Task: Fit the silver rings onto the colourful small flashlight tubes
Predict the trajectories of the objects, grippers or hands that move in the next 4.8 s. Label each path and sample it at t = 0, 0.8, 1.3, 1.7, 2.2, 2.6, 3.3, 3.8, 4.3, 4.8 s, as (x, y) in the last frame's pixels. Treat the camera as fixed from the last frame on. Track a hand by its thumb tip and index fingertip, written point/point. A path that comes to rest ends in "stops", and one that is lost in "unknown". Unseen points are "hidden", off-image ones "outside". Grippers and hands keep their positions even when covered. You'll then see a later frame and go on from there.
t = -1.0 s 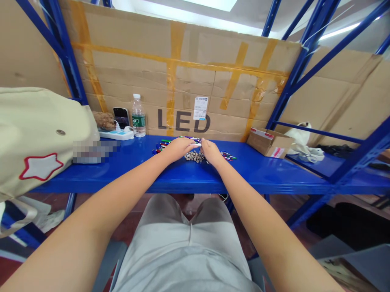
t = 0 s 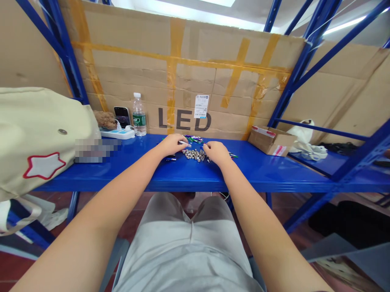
left hand: (187, 145)/(188, 145) (180, 138)/(182, 139) (185, 138)/(185, 138) (188, 134)/(188, 134) (188, 135)/(189, 137) (190, 134)/(188, 138) (191, 133)/(189, 140) (192, 134)/(189, 140) (197, 138)/(193, 145) (196, 139)/(196, 139)
right hand: (205, 145)/(206, 153) (211, 141)/(210, 147) (216, 137)/(214, 146) (208, 138)/(207, 141) (197, 137)/(195, 143) (195, 143)/(194, 144) (198, 140)/(199, 141) (200, 141)/(200, 144) (205, 135)/(200, 141) (225, 144)/(225, 149)

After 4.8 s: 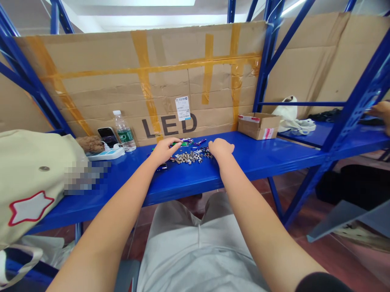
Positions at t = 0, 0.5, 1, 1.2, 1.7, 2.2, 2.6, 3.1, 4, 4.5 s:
left hand: (181, 144)/(182, 143) (186, 147)/(186, 144) (185, 147)/(186, 144) (185, 147)/(186, 144) (183, 143)/(184, 144) (185, 148)/(184, 147) (184, 148)/(183, 154) (183, 146)/(182, 148) (184, 148)/(177, 157) (184, 152)/(183, 152)
right hand: (212, 142)/(214, 145) (190, 138)/(188, 149) (192, 139)/(190, 148) (192, 139)/(190, 150) (190, 137)/(188, 146) (188, 139)/(188, 146) (187, 141)/(187, 147) (187, 142)/(186, 148) (186, 146)/(188, 152) (186, 149)/(189, 154)

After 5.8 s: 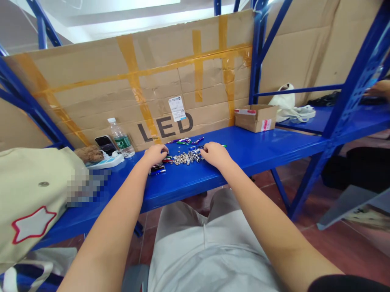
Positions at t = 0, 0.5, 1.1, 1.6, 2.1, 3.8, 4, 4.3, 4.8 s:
green flashlight tube: (182, 144) (183, 141) (184, 138) (175, 142) (176, 145) (179, 146) (181, 146) (182, 144) (174, 146)
left hand: (164, 153)/(167, 152) (188, 144)/(188, 144) (183, 137)/(186, 131) (175, 145)/(176, 134) (175, 143)/(177, 143) (183, 147)/(184, 145) (184, 147)/(185, 145) (184, 145)/(184, 145) (176, 141)/(173, 149)
right hand: (202, 150)/(204, 154) (196, 151)/(196, 151) (194, 148)/(196, 144) (181, 141)/(179, 129) (179, 148)/(183, 149) (185, 137)/(185, 149) (186, 136)/(185, 150) (188, 136)/(186, 149) (178, 137)/(180, 146)

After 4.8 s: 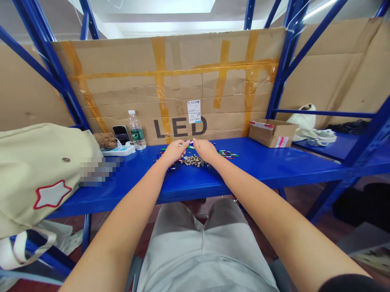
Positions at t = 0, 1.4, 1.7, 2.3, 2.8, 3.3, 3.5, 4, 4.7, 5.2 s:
purple flashlight tube: hidden hidden (199, 143) (187, 145) (189, 145) stops
right hand: (193, 138)/(193, 147) (214, 149)/(213, 153) (214, 148)/(213, 153) (191, 143)/(190, 142) (189, 149)/(189, 147) (189, 151)/(193, 154) (189, 150)/(197, 155) (192, 147)/(190, 151) (194, 147)/(197, 148) (196, 147)/(197, 150)

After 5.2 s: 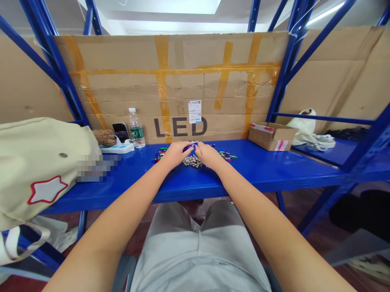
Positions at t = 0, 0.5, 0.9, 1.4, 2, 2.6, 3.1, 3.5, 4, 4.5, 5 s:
purple flashlight tube: (190, 147) (192, 152) (189, 148) (187, 148) (178, 148) hidden hidden hidden hidden hidden hidden
silver flashlight tube: hidden (195, 143) (195, 143) (195, 143) (195, 143) (195, 143) (194, 141) (192, 138) (184, 144) (191, 146) (191, 149)
left hand: (193, 148)/(195, 145) (195, 154)/(198, 150) (193, 150)/(193, 146) (190, 144)/(189, 152) (181, 151)/(182, 150) (181, 144)/(182, 145) unknown
right hand: (196, 147)/(196, 150) (216, 135)/(214, 138) (209, 135)/(207, 148) unknown

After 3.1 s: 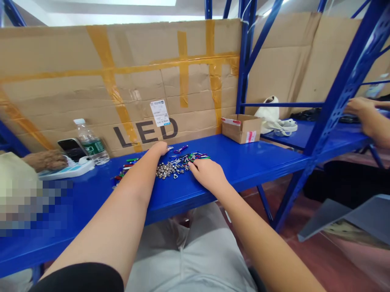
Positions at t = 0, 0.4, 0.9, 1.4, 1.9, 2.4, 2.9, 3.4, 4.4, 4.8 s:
silver flashlight tube: (159, 149) (151, 148) (142, 156) (149, 158) (149, 161) (147, 157) (147, 158) (152, 160) stops
right hand: (190, 162)/(194, 170) (157, 159)/(157, 147) (152, 154)/(155, 159) (152, 145)/(153, 153) (156, 145)/(156, 153) (152, 154)/(156, 158) (152, 160)/(155, 161) (158, 158)/(160, 158) (159, 151)/(160, 165) (155, 150)/(158, 158)

